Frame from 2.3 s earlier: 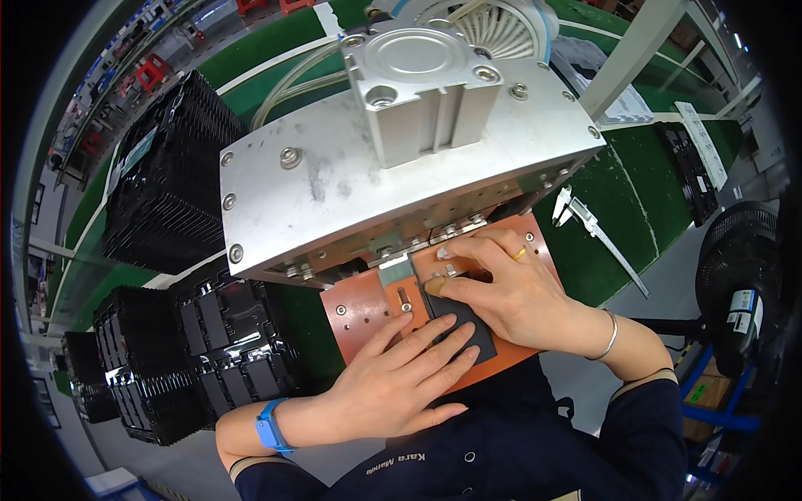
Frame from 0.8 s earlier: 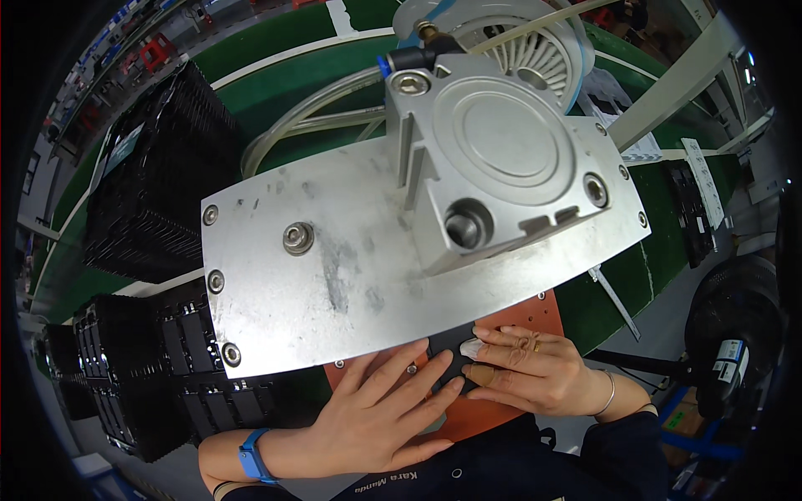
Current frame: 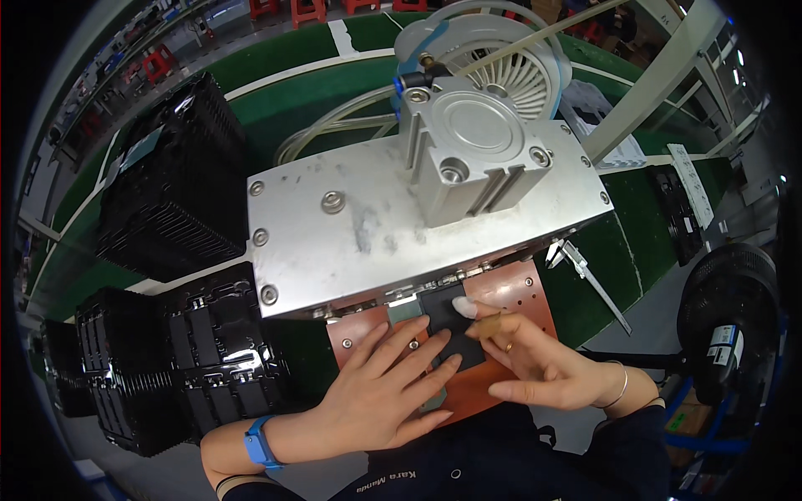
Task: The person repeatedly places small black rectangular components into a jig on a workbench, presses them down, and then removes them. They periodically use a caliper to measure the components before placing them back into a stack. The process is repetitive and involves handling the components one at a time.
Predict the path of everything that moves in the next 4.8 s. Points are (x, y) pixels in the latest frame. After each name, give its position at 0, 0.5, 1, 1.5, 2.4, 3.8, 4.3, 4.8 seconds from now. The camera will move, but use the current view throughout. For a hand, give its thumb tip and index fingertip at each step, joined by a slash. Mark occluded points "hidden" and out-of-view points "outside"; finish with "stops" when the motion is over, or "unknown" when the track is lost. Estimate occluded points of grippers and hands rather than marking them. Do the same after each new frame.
black rectangular battery cell: (451, 328) (451, 323) (451, 345) (454, 366) (449, 329) (397, 339) stops
silver digital caliper: (586, 277) (586, 277) (586, 277) (586, 277) (586, 277) (607, 277) (537, 322) (537, 324)
left hand: (446, 415)/(452, 365) (449, 415)/(454, 362) (444, 429)/(450, 378) (445, 433)/(449, 383) (431, 412)/(446, 383) (413, 329)/(417, 322) stops
right hand: (493, 395)/(464, 330) (474, 372)/(468, 345) (477, 381)/(467, 353) (480, 382)/(466, 358) (462, 330)/(471, 298) (606, 301)/(619, 268) (534, 343)/(553, 311) (532, 342)/(553, 315)

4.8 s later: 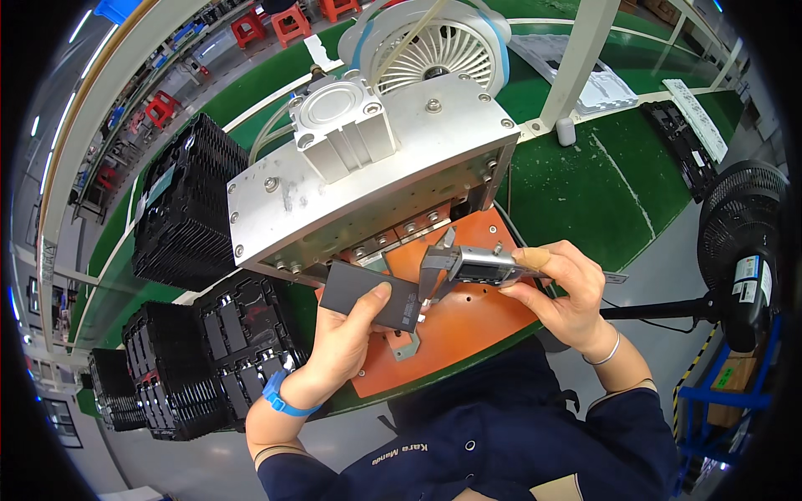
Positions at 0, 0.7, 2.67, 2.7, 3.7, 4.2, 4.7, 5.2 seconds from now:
black rectangular battery cell: (370, 296) (370, 293) (375, 289) (377, 289) (371, 283) (374, 281) (254, 314) (254, 314)
silver digital caliper: (504, 268) (498, 277) (583, 212) stops
left hand: (381, 285)/(394, 275) (380, 282)/(392, 273) (379, 281)/(393, 277) (379, 281)/(392, 277) (370, 276)/(380, 266) (371, 275)/(378, 267) (236, 315)/(222, 293) (269, 331)/(255, 307)
right hand: (505, 288)/(517, 257) (501, 300)/(511, 268) (430, 304)/(434, 308) (430, 304)/(434, 308) (426, 290)/(425, 298) (430, 282)/(432, 291) (451, 285)/(457, 288) (455, 289)/(461, 290)

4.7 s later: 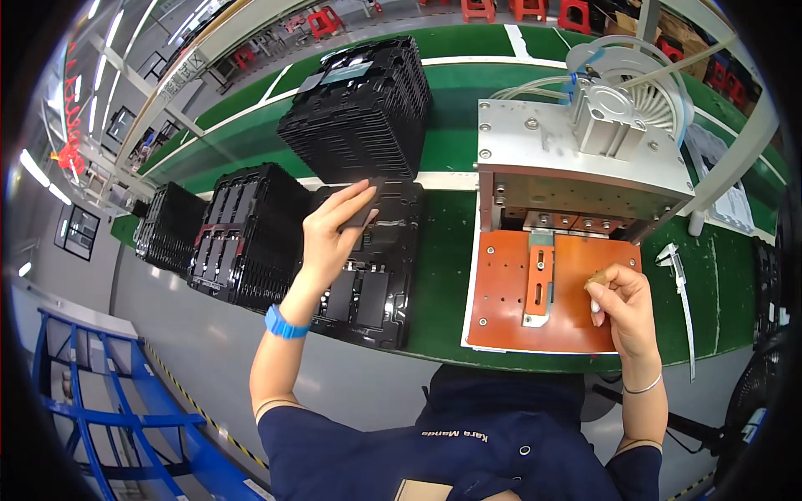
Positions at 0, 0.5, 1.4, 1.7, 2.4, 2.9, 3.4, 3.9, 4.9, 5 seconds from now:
black rectangular battery cell: (357, 223) (357, 223) (348, 227) (544, 298) (565, 310) (570, 303) (567, 306) (567, 309) (567, 274) (566, 274)
left hand: (375, 215)/(376, 189) (388, 249)/(386, 221) (374, 225)/(361, 235) (528, 302)/(514, 298) (530, 391)/(568, 330) unknown
right hand: (590, 286)/(590, 291) (589, 292)/(591, 295) (541, 319)/(531, 288) (559, 293)/(552, 298) (581, 294)/(574, 275) (586, 289)/(584, 268) (589, 287)/(586, 267) (583, 296)/(571, 275) (565, 324)/(576, 291) (565, 325)/(576, 293)

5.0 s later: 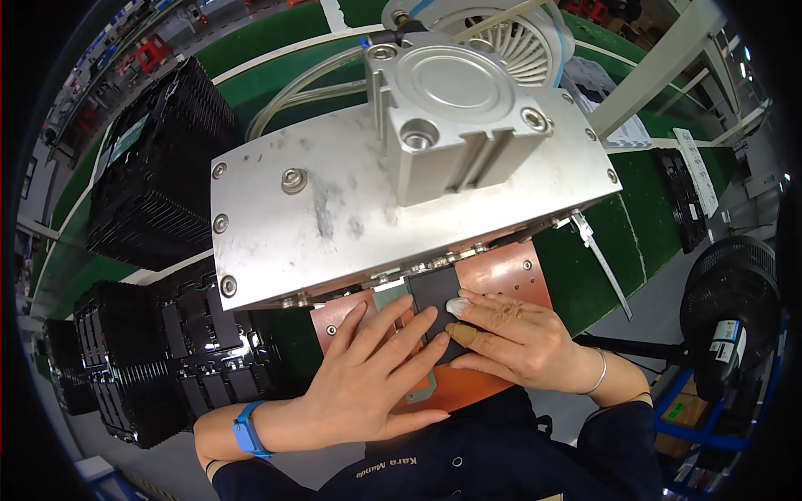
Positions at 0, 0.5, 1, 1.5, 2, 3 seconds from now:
black rectangular battery cell: (440, 313) (439, 310) (456, 325) (160, 339) (174, 344) (174, 344)
black rectangular battery cell: (217, 393) (217, 393) (217, 393) (217, 393) (224, 392) (223, 344)
left hand: (441, 417)/(439, 341) (437, 412)/(435, 352) (423, 367)/(404, 348) (176, 310)/(179, 298) (226, 374)/(201, 380) (215, 314)/(214, 345)
right hand: (461, 363)/(461, 328) (466, 377)/(445, 338) (478, 330)/(494, 303) (454, 394)/(450, 371) (385, 431)/(375, 421) (302, 409)/(281, 405)

